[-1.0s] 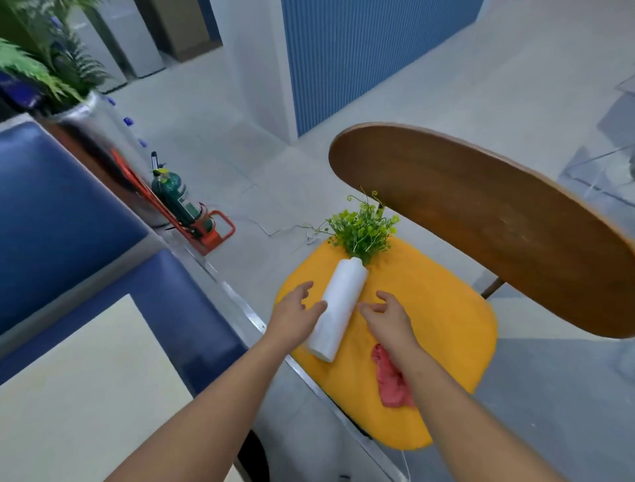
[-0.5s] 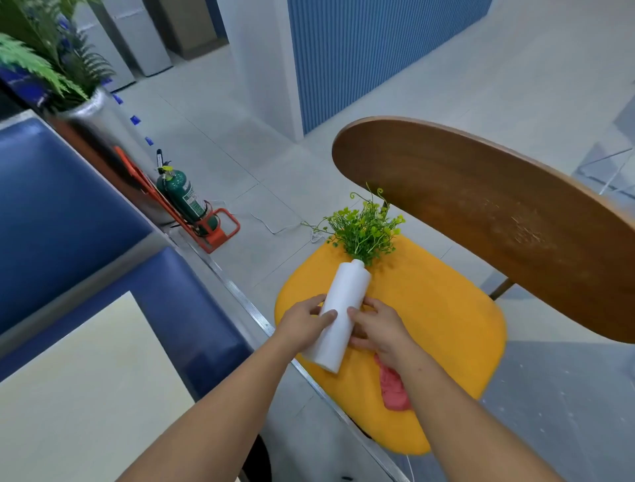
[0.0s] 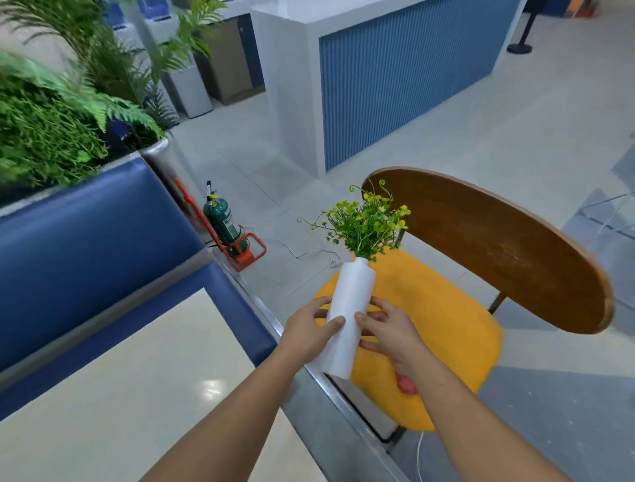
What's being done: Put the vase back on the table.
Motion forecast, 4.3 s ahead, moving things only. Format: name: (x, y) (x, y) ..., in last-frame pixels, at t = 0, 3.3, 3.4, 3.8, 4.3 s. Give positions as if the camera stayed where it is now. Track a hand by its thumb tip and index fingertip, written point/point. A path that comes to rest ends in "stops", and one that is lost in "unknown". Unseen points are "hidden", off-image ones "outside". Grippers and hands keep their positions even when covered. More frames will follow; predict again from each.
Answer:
white vase with green and yellow plant: (348, 311) outside outside outside outside
right hand: (355, 313)/(365, 297) outside outside outside outside

